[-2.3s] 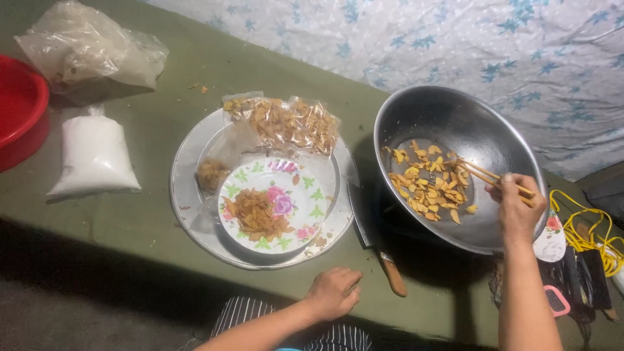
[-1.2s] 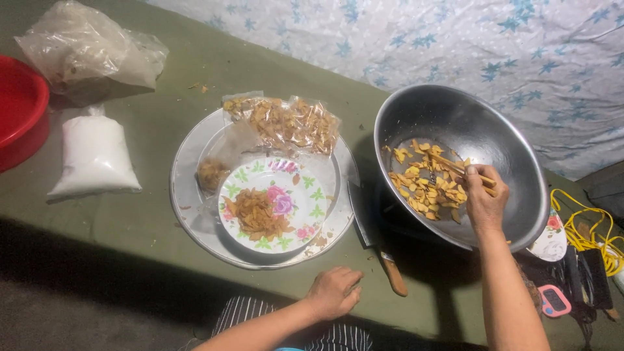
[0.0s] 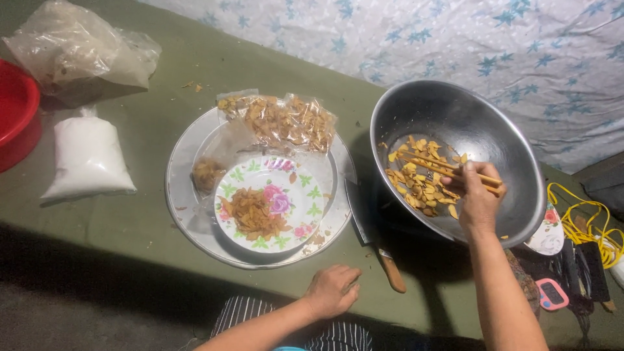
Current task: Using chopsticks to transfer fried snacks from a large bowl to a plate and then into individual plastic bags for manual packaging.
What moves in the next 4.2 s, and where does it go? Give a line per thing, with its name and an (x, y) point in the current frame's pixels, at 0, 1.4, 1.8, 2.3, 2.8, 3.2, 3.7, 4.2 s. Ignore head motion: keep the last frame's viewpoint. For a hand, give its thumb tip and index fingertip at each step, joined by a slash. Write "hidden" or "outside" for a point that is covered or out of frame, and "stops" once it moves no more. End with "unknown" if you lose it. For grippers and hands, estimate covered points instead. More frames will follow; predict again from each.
pair of wooden chopsticks: (452, 172) (455, 201) (522, 212) (460, 220) (449, 208) (498, 187) (472, 196) (491, 190)
right hand: (468, 162)/(464, 170) (460, 203)/(456, 203) (533, 206)/(530, 210) (469, 216)/(464, 224) (457, 209)/(451, 209) (511, 187)/(508, 188) (483, 193)/(475, 193) (503, 188)/(499, 188)

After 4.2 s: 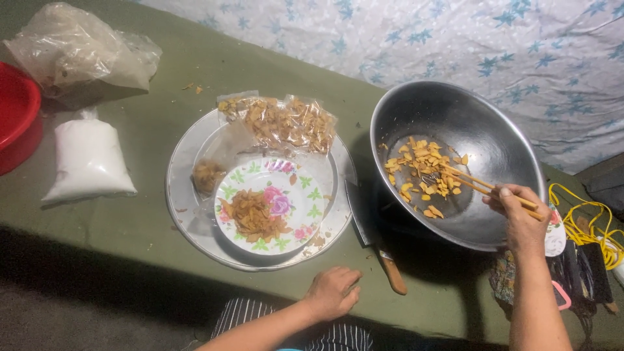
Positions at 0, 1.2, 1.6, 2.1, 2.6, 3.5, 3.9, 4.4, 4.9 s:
pair of wooden chopsticks: (492, 191) (438, 194) (491, 197) (488, 213) (471, 222) (524, 219) (507, 207) (444, 210) (500, 186)
right hand: (504, 189)/(500, 189) (439, 196)/(434, 198) (497, 194)/(493, 197) (494, 212)/(490, 213) (483, 227)/(474, 224) (540, 217)/(535, 219) (518, 203)/(514, 209) (452, 211)/(444, 219) (509, 182)/(505, 183)

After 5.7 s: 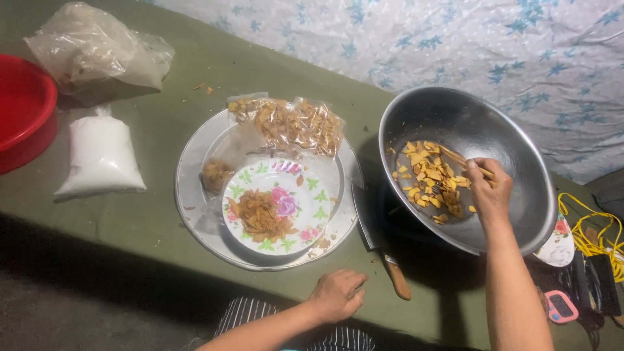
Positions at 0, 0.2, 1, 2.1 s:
pair of wooden chopsticks: (466, 164) (442, 172) (498, 203) (516, 222)
right hand: (471, 164)/(468, 166) (449, 173)/(444, 178) (507, 203)/(503, 206) (527, 218)/(524, 222)

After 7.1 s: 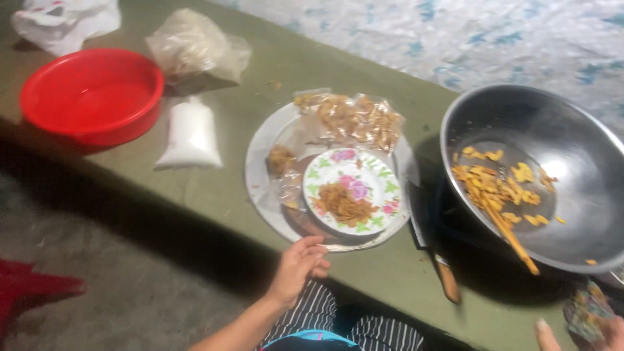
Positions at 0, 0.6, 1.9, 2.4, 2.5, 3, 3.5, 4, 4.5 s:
pair of wooden chopsticks: (497, 220) (512, 214) (564, 239) (603, 217) (606, 208) (545, 182) (539, 188) (588, 200) (521, 201)
left hand: (323, 255)/(325, 239) (331, 274)/(335, 266) (338, 286)/(343, 278) (335, 287)/(339, 278) (334, 286)/(338, 277) (335, 288)/(340, 279) (331, 289)/(336, 280) (334, 292)/(338, 282) (337, 293)/(341, 284)
right hand: (536, 320)/(593, 294) (522, 225)/(519, 223) (592, 243)/(591, 247) outside outside (565, 178)/(559, 186) (553, 181)/(552, 192) (611, 192)/(608, 200) (542, 203)/(537, 206)

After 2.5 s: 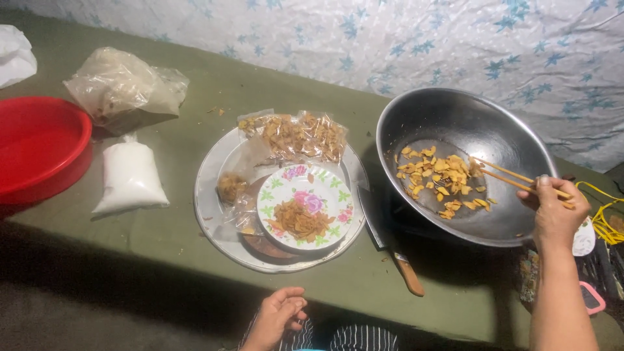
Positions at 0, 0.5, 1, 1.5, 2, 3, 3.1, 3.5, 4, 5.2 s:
pair of wooden chopsticks: (523, 182) (471, 168) (468, 174) (509, 178) (454, 188) (488, 203) (490, 206) (495, 211) (499, 194) (529, 227)
left hand: (301, 303)/(305, 293) (302, 305)/(306, 294) (299, 306)/(304, 295) (301, 309)/(305, 298) (305, 310)/(309, 299) (306, 312)/(310, 302) (305, 312)/(310, 302) (306, 312)/(309, 303) (306, 314)/(311, 304) (309, 314)/(314, 304)
right hand: (541, 177)/(539, 182) (484, 163)/(481, 170) (475, 167)/(477, 176) (523, 169)/(522, 176) (468, 188)/(465, 191) (501, 202)/(499, 205) (500, 203)/(495, 204) (505, 209)/(502, 211) (510, 192)/(509, 196) (541, 221)/(538, 230)

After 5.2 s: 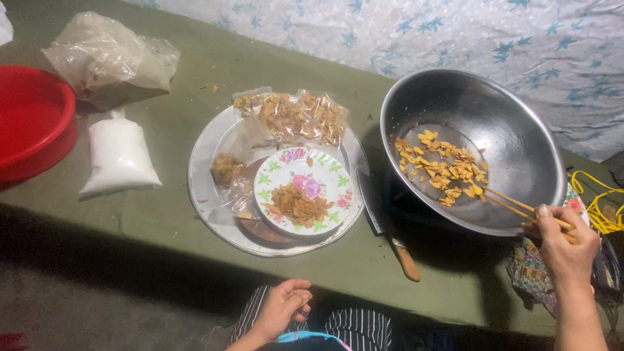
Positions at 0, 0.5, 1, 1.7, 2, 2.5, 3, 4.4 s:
pair of wooden chopsticks: (528, 214) (471, 207) (517, 185) (493, 209) (524, 182) (473, 170) (451, 174) (485, 189)
left hand: (307, 296)/(311, 286) (305, 297)/(309, 287) (304, 297)/(308, 288) (307, 297)/(311, 287) (317, 289)/(322, 278) (383, 190)/(370, 173) (409, 165)/(395, 163) (410, 169)/(402, 169)
right hand: (542, 209)/(538, 217) (484, 205)/(478, 209) (530, 182)/(525, 187) (511, 208)/(501, 207) (549, 179)/(543, 185) (485, 164)/(480, 168) (464, 174)/(461, 176) (492, 184)/(489, 187)

